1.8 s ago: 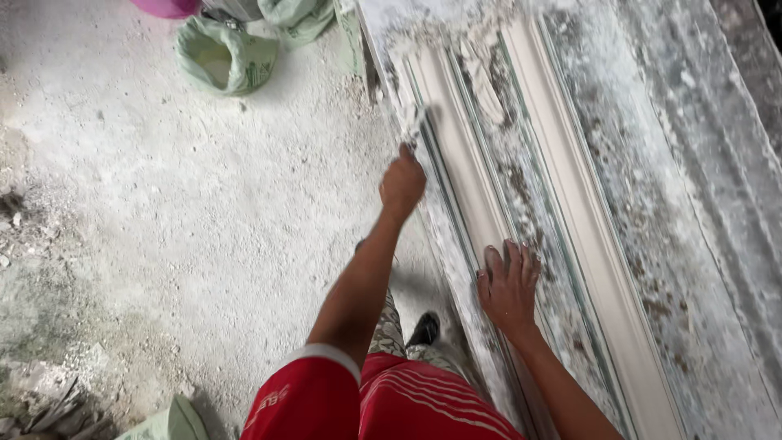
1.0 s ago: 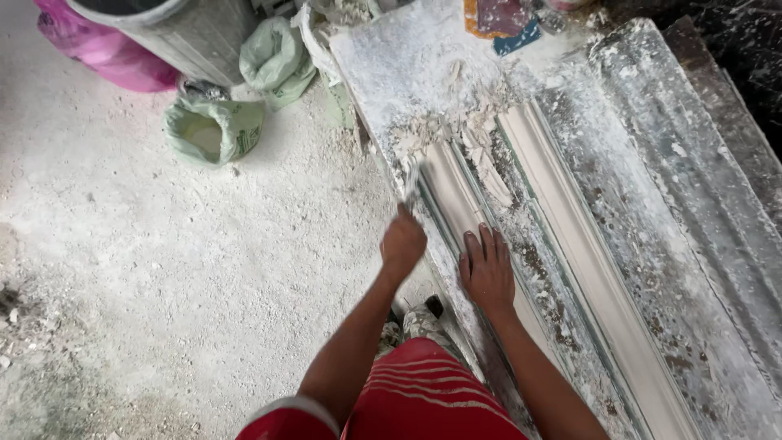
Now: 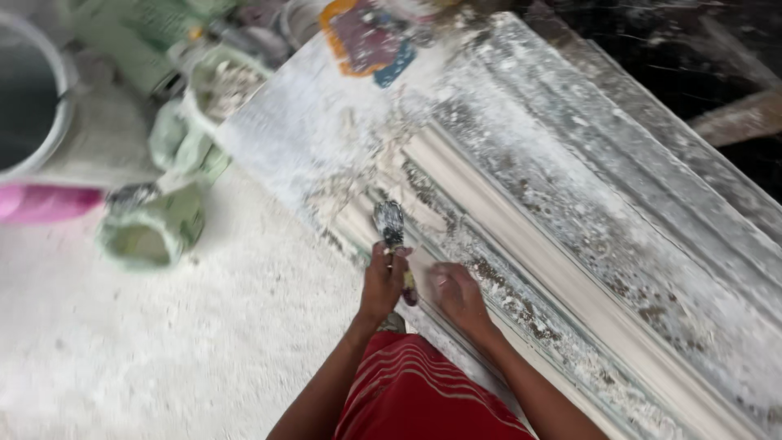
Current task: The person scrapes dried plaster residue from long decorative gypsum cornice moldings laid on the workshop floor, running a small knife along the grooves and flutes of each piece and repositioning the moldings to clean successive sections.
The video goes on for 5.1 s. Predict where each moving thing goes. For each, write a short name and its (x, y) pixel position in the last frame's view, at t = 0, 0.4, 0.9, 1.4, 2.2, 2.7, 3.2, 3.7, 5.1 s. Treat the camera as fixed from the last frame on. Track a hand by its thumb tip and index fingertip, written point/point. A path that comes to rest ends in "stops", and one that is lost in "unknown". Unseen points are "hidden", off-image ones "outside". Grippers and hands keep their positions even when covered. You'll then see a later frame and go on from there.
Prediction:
small metal putty knife: (393, 244) (483, 215) (493, 215) (452, 176) (478, 179) (471, 173) (494, 194) (451, 170) (507, 219)
left hand: (400, 253)/(402, 252) (455, 215)/(456, 191) (469, 202)/(472, 199) (438, 188)/(440, 184) (444, 194)/(439, 171) (457, 190)/(459, 186) (486, 196)/(491, 195) (435, 166)/(461, 181) (480, 197)/(508, 212)
right hand: (430, 284)/(434, 264) (482, 235)/(490, 214) (495, 215)/(499, 203) (461, 186)/(463, 176) (479, 184)/(475, 186) (486, 240)/(477, 230) (594, 396)/(616, 392) (581, 374)/(609, 377) (578, 371)/(609, 375)

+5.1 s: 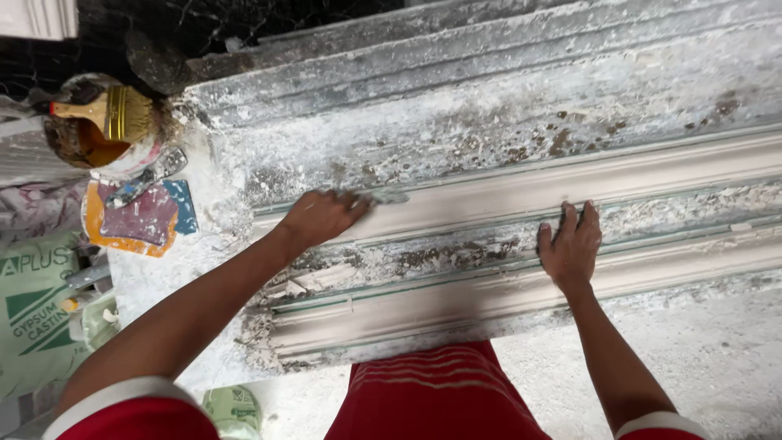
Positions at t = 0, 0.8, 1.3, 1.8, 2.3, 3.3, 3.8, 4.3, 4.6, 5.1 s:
small metal putty knife: (370, 199) (464, 188) (400, 194) (421, 178) (428, 187) (435, 175) (506, 165) (576, 154) (461, 177) (585, 163)
left hand: (334, 208)/(365, 194) (422, 199)/(445, 185) (413, 199)/(418, 187) (417, 186)/(415, 178) (435, 193)/(434, 187) (440, 183)/(439, 168) (493, 178)/(490, 169) (567, 161)/(565, 156) (477, 189)/(477, 165) (583, 176)/(603, 163)
right hand: (546, 226)/(569, 203) (548, 229)/(569, 207) (545, 231)/(566, 210) (543, 231)/(566, 210) (538, 237)/(562, 214) (632, 210)/(662, 185) (647, 208)/(680, 185) stops

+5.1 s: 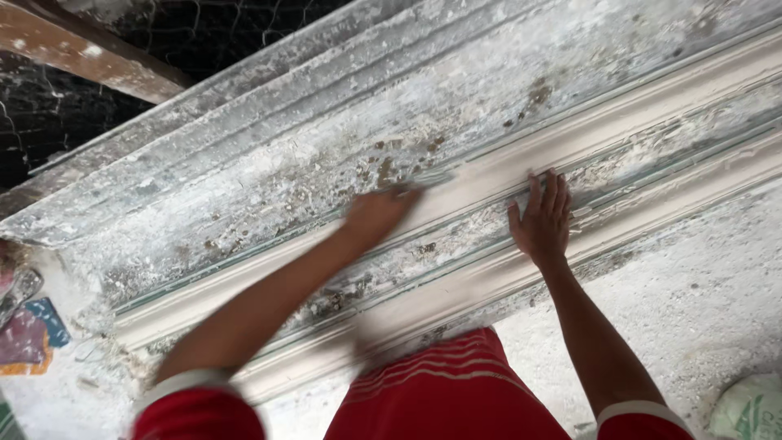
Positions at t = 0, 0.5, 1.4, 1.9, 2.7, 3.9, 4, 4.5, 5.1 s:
small metal putty knife: (413, 185) (486, 150) (450, 162) (531, 132) (479, 162) (682, 70) (617, 100) (623, 96) (739, 39)
left hand: (414, 198)/(430, 180) (469, 163)/(470, 160) (463, 173)/(462, 157) (517, 152)/(531, 132) (475, 172)/(501, 150) (659, 97)/(681, 67) (609, 118)/(623, 92) (597, 115)/(621, 93) (714, 59)/(748, 44)
right hand: (511, 199)/(535, 170) (508, 198)/(533, 169) (650, 139)/(664, 112) (653, 136)/(671, 107) (650, 125)/(688, 89) (767, 98)/(781, 65) outside outside outside

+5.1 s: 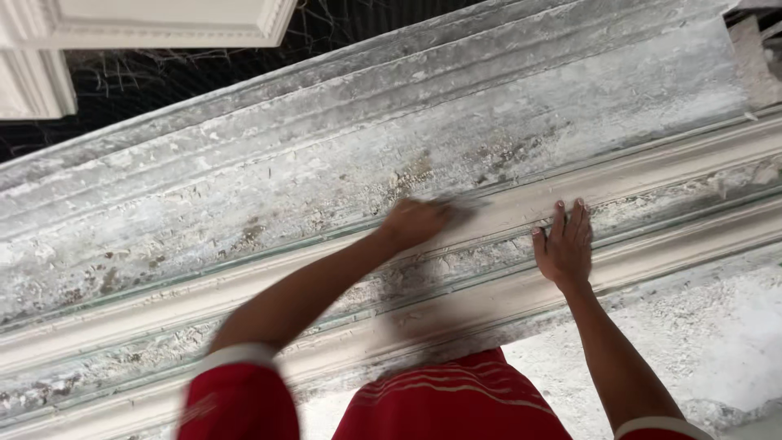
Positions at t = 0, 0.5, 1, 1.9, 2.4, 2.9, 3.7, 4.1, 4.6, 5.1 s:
small metal putty knife: (455, 204) (557, 187) (553, 189) (528, 186) (516, 184) (580, 165) (539, 173) (547, 167) (595, 155) (671, 143)
left hand: (434, 217)/(464, 210) (539, 197)/(552, 186) (526, 207)/(526, 200) (515, 199)/(526, 183) (493, 197)/(500, 182) (563, 176)/(571, 158) (544, 174)/(537, 167) (553, 171)/(542, 166) (588, 161)/(579, 152) (652, 156)/(660, 137)
right hand: (535, 229)/(562, 200) (533, 230)/(559, 200) (519, 235)/(542, 208) (706, 178)/(719, 161) (689, 185)/(708, 157) (690, 185)/(707, 157) (678, 188)/(698, 162) (712, 182)/(727, 155) (716, 184)/(732, 162) (720, 193)/(730, 171)

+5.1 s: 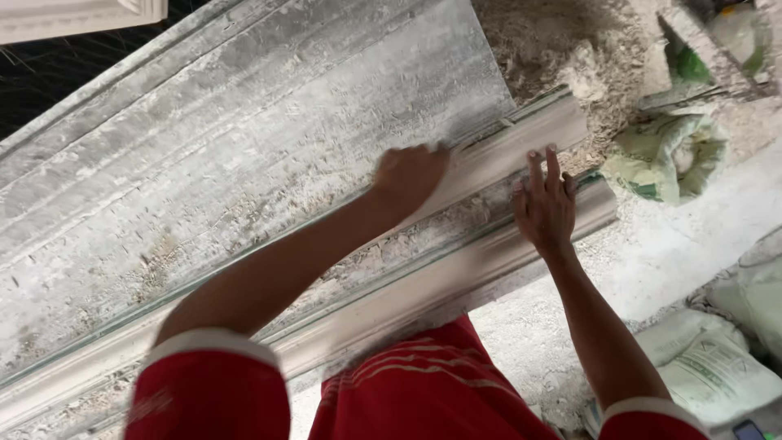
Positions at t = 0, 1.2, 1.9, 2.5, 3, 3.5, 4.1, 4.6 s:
small metal putty knife: (445, 149) (443, 147) (387, 180) (422, 162) (471, 145) (479, 136) (366, 208) (278, 264)
left hand: (425, 170)/(434, 143) (426, 165)/(445, 144) (367, 201)/(384, 179) (390, 188)/(413, 163) (438, 183)/(455, 154) (467, 157)/(470, 144) (551, 107)/(548, 93) (280, 281)/(272, 260)
right hand: (523, 183)/(536, 153) (520, 183)/(531, 154) (517, 184)/(531, 152) (510, 186)/(526, 156) (512, 186)/(524, 156) (511, 185)/(522, 157) (512, 183)/(518, 159) (508, 162)/(517, 149)

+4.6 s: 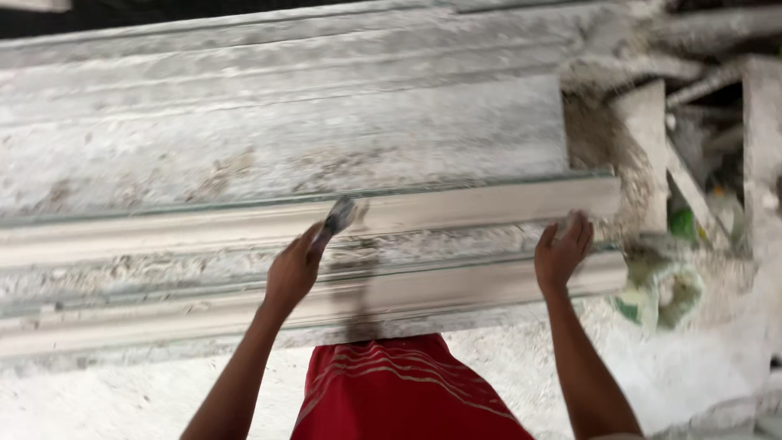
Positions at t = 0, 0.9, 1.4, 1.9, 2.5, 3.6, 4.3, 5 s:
small metal putty knife: (330, 226) (60, 436) outside outside outside outside outside outside
left hand: (325, 240)/(324, 221) outside outside outside outside outside outside outside
right hand: (548, 222)/(557, 216) (127, 365)/(143, 353) outside outside outside outside (59, 284)/(82, 264) (68, 286)/(91, 267)

